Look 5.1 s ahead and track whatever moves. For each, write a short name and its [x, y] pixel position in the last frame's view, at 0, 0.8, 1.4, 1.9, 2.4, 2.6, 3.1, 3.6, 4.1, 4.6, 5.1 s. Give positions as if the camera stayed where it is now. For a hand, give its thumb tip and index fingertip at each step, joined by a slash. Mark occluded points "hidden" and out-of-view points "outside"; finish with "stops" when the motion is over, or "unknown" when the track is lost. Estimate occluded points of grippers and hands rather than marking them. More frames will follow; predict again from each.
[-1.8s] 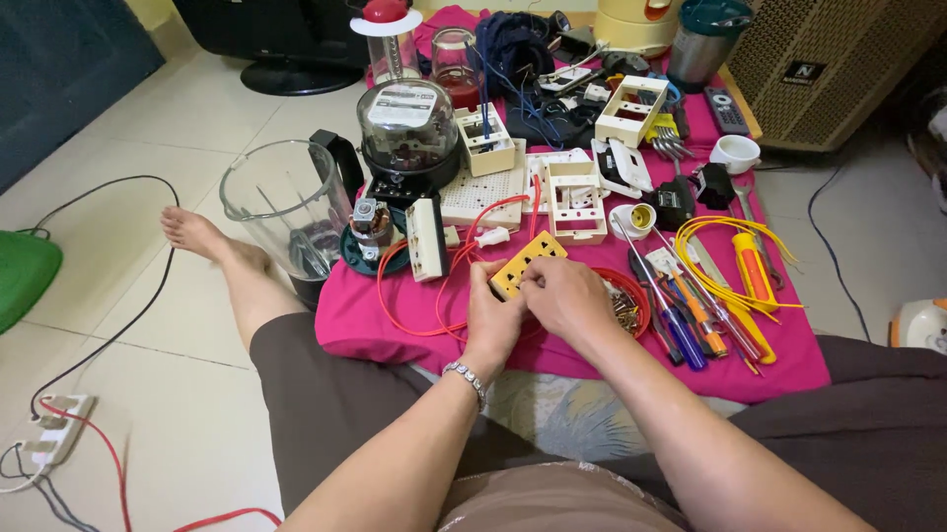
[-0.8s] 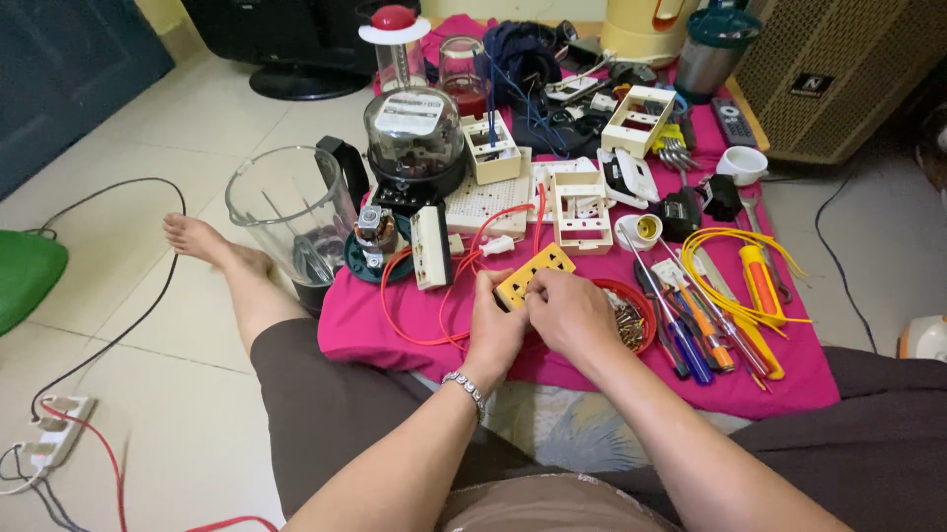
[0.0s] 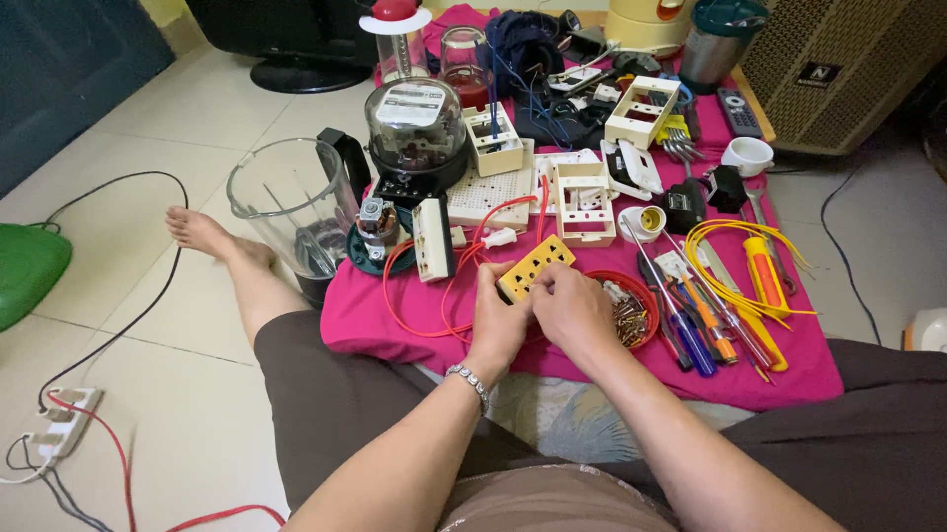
left hand: [538, 290]/[509, 264] [540, 294]/[513, 266] [534, 290]/[504, 259] [498, 264]/[506, 259] [479, 257]/[509, 256] [491, 257]/[507, 253] [490, 262]/[506, 255] stops
right hand: [537, 291]/[535, 294] [540, 293]/[537, 295] [575, 270]/[573, 261] [547, 286]/[541, 276] [548, 282]/[546, 274] [534, 290]/[532, 283] [530, 294]/[526, 289] [533, 293]/[529, 288] [530, 292]/[528, 286] [529, 292]/[527, 287] [524, 295]/[521, 292]

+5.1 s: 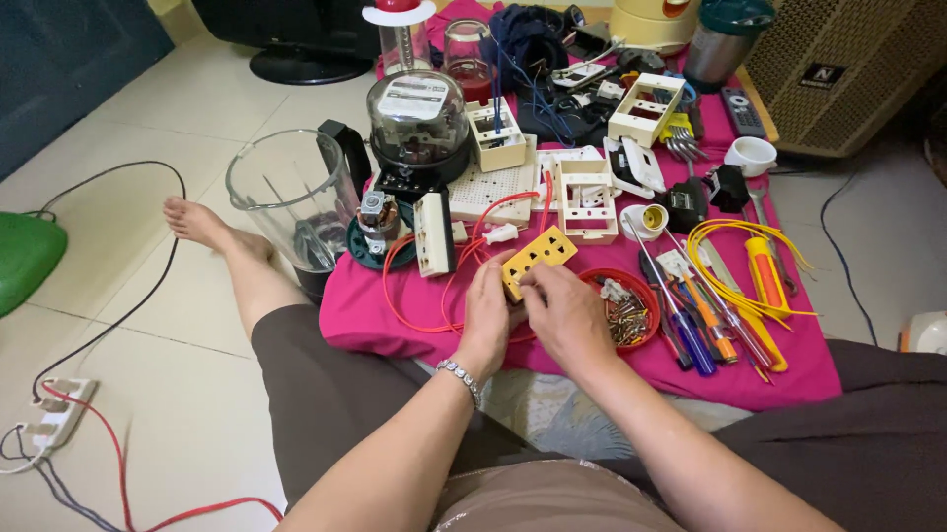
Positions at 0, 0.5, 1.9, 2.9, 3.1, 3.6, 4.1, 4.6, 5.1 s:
left hand: [492, 261]/[512, 250] [491, 259]/[510, 249] [501, 263]/[512, 251] [524, 277]/[515, 252] [524, 277]/[515, 253] [522, 279]/[515, 253] [523, 281]/[517, 255] [527, 281]/[515, 250] [534, 288]/[514, 245]
right hand: [526, 291]/[522, 287] [527, 289]/[523, 285] [540, 286]/[537, 283] stops

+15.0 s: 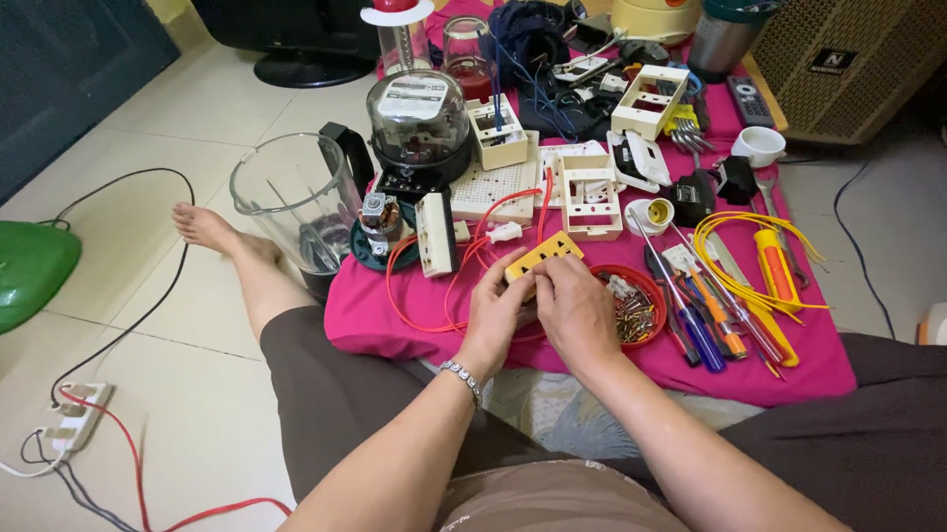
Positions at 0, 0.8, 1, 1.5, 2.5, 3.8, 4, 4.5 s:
right hand: [540, 280]/[537, 276] [536, 278]/[532, 273] [536, 277]/[532, 272] [538, 281]/[534, 279] [537, 283]/[532, 280] [542, 276]/[533, 270] [543, 277]/[530, 265] [584, 260]/[578, 241]

